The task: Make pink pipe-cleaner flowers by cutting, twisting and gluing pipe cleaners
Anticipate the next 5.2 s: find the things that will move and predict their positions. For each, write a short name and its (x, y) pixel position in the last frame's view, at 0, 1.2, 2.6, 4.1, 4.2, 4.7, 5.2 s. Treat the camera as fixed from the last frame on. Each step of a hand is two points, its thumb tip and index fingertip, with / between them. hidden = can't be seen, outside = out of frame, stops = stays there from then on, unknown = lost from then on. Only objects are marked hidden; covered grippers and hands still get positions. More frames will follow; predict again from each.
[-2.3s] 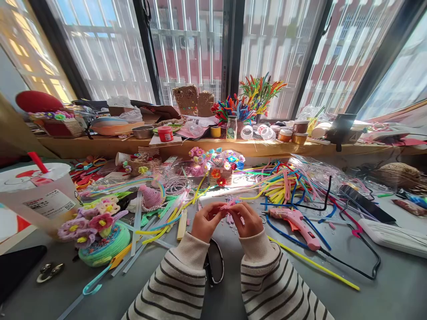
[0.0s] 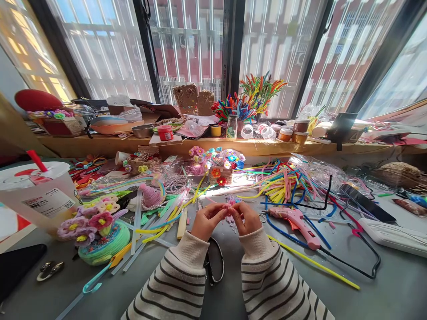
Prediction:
pink pipe-cleaner flower: (227, 206) (224, 207) (220, 212) (229, 216) (230, 217) (231, 212) (232, 212)
left hand: (229, 211)/(230, 206) (223, 206)/(226, 205) (220, 205)/(221, 208) (231, 212)/(231, 226) (232, 214)/(229, 227) (234, 214)/(227, 228) (235, 217)/(232, 234)
right hand: (232, 210)/(230, 213) (227, 211)/(226, 209) (222, 220)/(224, 214) (233, 207)/(231, 210) stops

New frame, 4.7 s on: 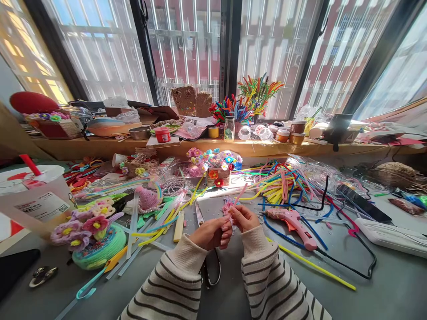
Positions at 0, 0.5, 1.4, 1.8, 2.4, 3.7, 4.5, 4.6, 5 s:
pink pipe-cleaner flower: (228, 214) (229, 214) (229, 214) (230, 217) (225, 209) (227, 206) (222, 206) (225, 208) (228, 209)
left hand: (230, 216)/(224, 230) (232, 219)/(229, 236) (228, 213)/(225, 213) (220, 210)/(236, 217) (224, 212)/(226, 202) (226, 216)/(225, 213) (221, 210)/(218, 209) (224, 212)/(221, 211) (225, 213)/(223, 213)

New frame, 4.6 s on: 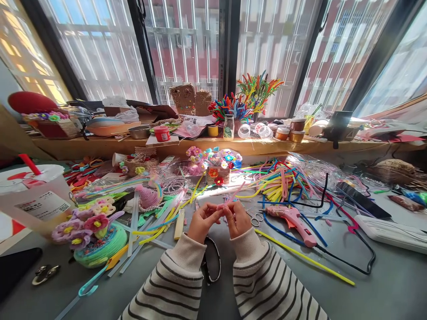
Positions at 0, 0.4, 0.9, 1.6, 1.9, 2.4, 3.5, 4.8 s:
pink pipe-cleaner flower: (224, 205) (228, 207) (229, 206) (228, 213) (224, 216) (224, 215) (219, 223) (134, 201)
left hand: (224, 209)/(221, 209) (224, 211)/(223, 211) (227, 211)/(225, 211) (224, 209)/(228, 208) (215, 201)/(226, 215) (224, 210)/(227, 227) (224, 225)/(222, 248) (135, 219)/(138, 217)
right hand: (227, 208)/(223, 211) (228, 208)/(226, 214) (230, 209)/(228, 215) (232, 204)/(230, 208) (231, 205)/(228, 211) (229, 208)/(227, 213) (237, 203)/(234, 213) (231, 205)/(227, 220)

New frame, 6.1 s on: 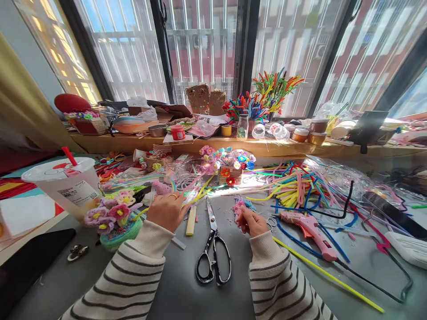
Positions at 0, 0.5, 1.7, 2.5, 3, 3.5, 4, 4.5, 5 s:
pink pipe-cleaner flower: hidden hidden (139, 215) (186, 243) (163, 239) (140, 235) (215, 207) (210, 204) (208, 187)
yellow pipe cleaner: (195, 197) (200, 191) (180, 188) (246, 204) (207, 204) (199, 195) (260, 190) (253, 182) (201, 174)
left hand: (189, 204)/(185, 201) (194, 196)/(197, 193) (156, 209)/(155, 203) (204, 244)/(201, 235) unknown
right hand: (242, 207)/(237, 222) (243, 206)/(237, 221) (235, 212)/(230, 220) (238, 205)/(236, 208) (271, 194)/(267, 194) (244, 205)/(241, 199) (240, 204)/(236, 204) (236, 208)/(233, 215) (233, 213)/(233, 219)

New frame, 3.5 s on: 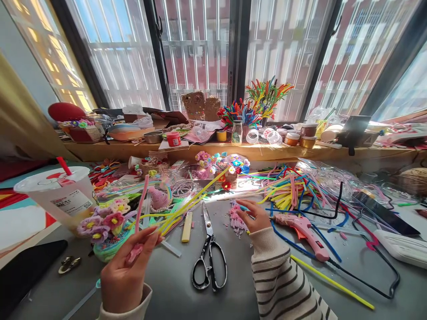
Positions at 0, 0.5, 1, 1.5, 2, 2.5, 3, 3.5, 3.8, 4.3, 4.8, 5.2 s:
pink pipe-cleaner flower: (135, 243) (211, 213) (206, 209) (203, 192) (200, 193) (215, 201) (224, 201) (220, 200) (223, 203) (223, 204) (221, 203) (220, 201)
yellow pipe cleaner: (193, 201) (254, 194) (247, 187) (196, 180) (189, 185) (179, 203) (182, 213) (177, 229) (179, 239) (180, 221) (179, 219) (180, 213)
left hand: (157, 234)/(154, 227) (224, 213)/(224, 208) (220, 209)/(221, 207) (214, 194)/(216, 196) (210, 195)/(212, 194) (228, 207)/(227, 206) (234, 213)/(234, 214) (230, 211)/(231, 210) (234, 215)/(235, 215) (232, 214)/(235, 215) (231, 214)/(233, 213) (230, 213)/(232, 212)
right hand: (239, 210)/(237, 203) (235, 208)/(232, 209) (231, 212)/(229, 219) (229, 217)/(229, 224) (232, 213)/(230, 217) (234, 211)/(233, 214) (242, 206)/(239, 212) (239, 208)/(235, 210) (238, 209)/(235, 210) (236, 212)/(233, 212) (237, 212)/(233, 210) (236, 216)/(231, 212)

